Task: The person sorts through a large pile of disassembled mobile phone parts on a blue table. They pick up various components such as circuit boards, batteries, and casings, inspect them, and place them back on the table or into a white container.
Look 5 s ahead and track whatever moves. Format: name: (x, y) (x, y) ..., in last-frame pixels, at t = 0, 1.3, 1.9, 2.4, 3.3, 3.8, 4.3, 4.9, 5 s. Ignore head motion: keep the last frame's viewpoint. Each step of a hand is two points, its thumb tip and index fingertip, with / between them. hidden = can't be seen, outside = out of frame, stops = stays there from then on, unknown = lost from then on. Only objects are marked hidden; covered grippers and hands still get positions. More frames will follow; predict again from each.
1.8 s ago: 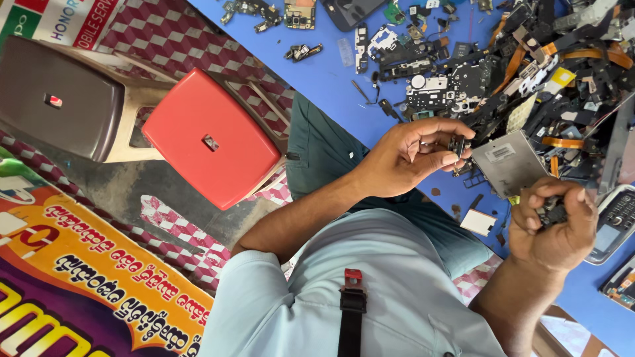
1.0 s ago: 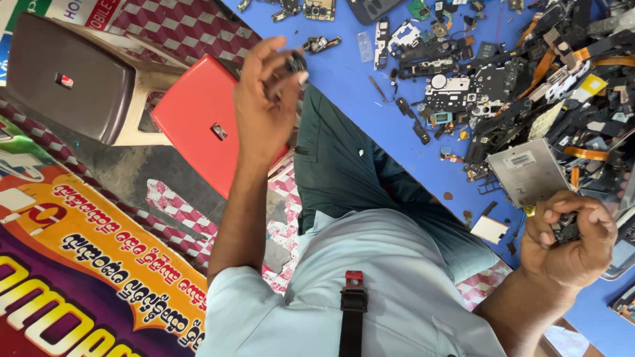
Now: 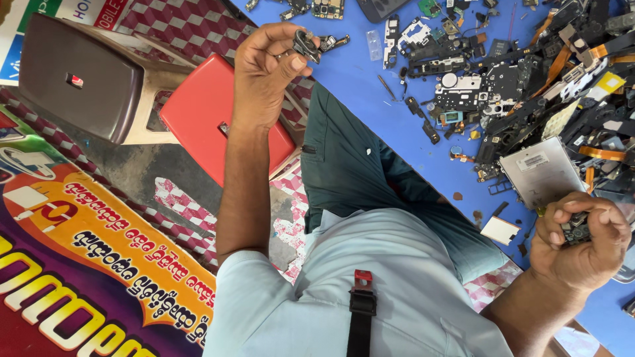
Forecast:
small black and silver phone component: (307, 46) (473, 157) (473, 162) (473, 161) (461, 145) (365, 64) (323, 38) stops
bunch of small circuit boards: (576, 229) (515, 178) (516, 178) (521, 181) (519, 195) (537, 207) (527, 210) stops
left hand: (304, 57)/(299, 30) (465, 170)/(476, 138) (466, 170)/(483, 143) (461, 167)/(476, 143) (457, 148)/(453, 135) (362, 72)/(350, 53) (322, 22)/(318, 13) (340, 60)/(347, 29) (411, 94)/(423, 55)
right hand: (603, 218)/(574, 222) (492, 177)/(486, 172) (501, 169)/(500, 163) (494, 170)/(495, 164) (543, 179)/(509, 178) (563, 190)/(532, 191) (546, 193)/(521, 192) (554, 196)/(521, 196) (553, 197)/(521, 195)

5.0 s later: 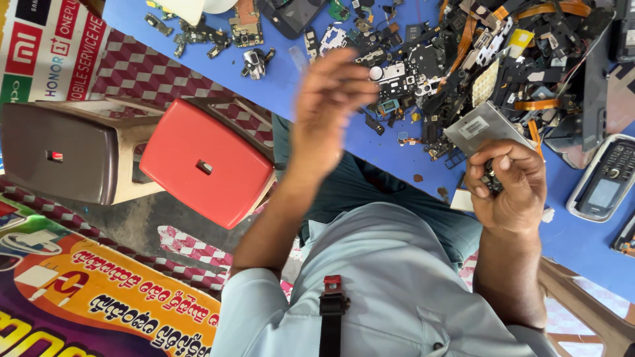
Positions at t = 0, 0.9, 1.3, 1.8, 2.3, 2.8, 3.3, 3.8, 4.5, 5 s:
bunch of small circuit boards: (491, 178) (504, 159) (507, 160) (508, 178) (508, 180) (513, 185) (519, 187) (568, 190) outside outside
silver metal-backed display panel: (483, 131) (483, 131) (483, 131) (483, 131) (483, 131) (483, 131) (483, 131) (483, 131) (483, 131) (497, 139)
left hand: (348, 94)/(348, 55) (410, 107)/(479, 75) (444, 131)/(455, 75) (237, 43)/outside (280, 73)/(322, 28) (293, 91)/(306, 31) (349, 111)/(327, 67) (362, 174)/(360, 167) (458, 186)/(489, 144) (499, 151)/(506, 125)
right hand: (508, 161)/(481, 165) (482, 152)/(478, 148) (486, 151)/(481, 151) (514, 158)/(506, 159) (518, 159)/(505, 161) (523, 166)/(510, 167) (532, 174)/(511, 172) (584, 184)/(556, 185) outside outside

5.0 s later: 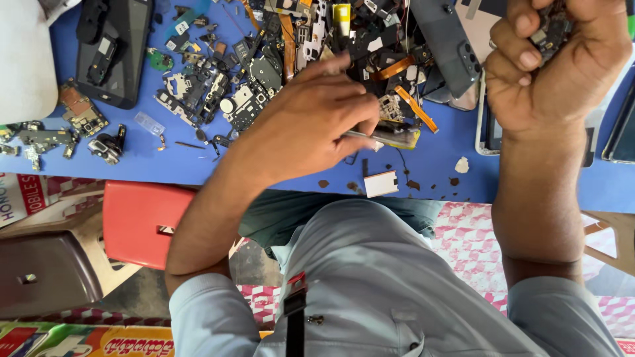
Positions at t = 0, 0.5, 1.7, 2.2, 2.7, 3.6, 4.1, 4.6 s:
bunch of small circuit boards: (551, 32) (530, 53) (484, 77) (500, 57) (497, 58) (506, 55) (532, 49) (548, 34)
silver metal-backed display panel: (369, 136) (383, 67) (408, 59) (410, 54) (409, 55) (399, 67) outside hidden
left hand: (373, 150)/(364, 126) (383, 97)/(382, 106) (382, 92)/(419, 77) (390, 85)/(430, 62) (383, 90)/(442, 68) (408, 82)/(420, 42) outside unknown
right hand: outside/(555, 31) (553, 10)/(528, 36) (481, 36)/(469, 50) (466, 50)/(458, 55) (449, 50)/(454, 52) (450, 53)/(460, 58) outside/(511, 14) outside

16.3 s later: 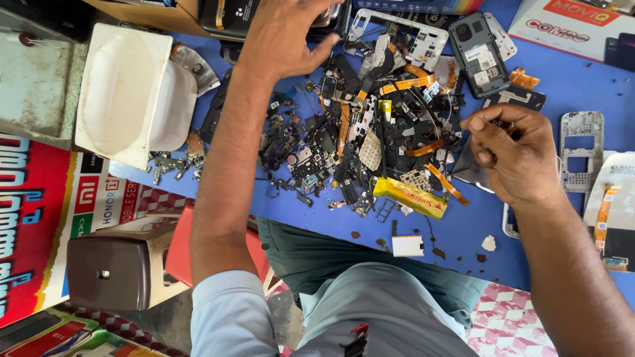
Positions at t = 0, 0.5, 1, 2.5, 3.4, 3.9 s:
bunch of small circuit boards: (504, 127) (505, 130) (506, 130) (513, 142) (544, 133) (537, 135)
right hand: (476, 122)/(470, 126) (476, 124)/(470, 127) (475, 124)/(471, 128) (518, 117)/(504, 128) (553, 103)/(537, 118) (543, 107)/(530, 120)

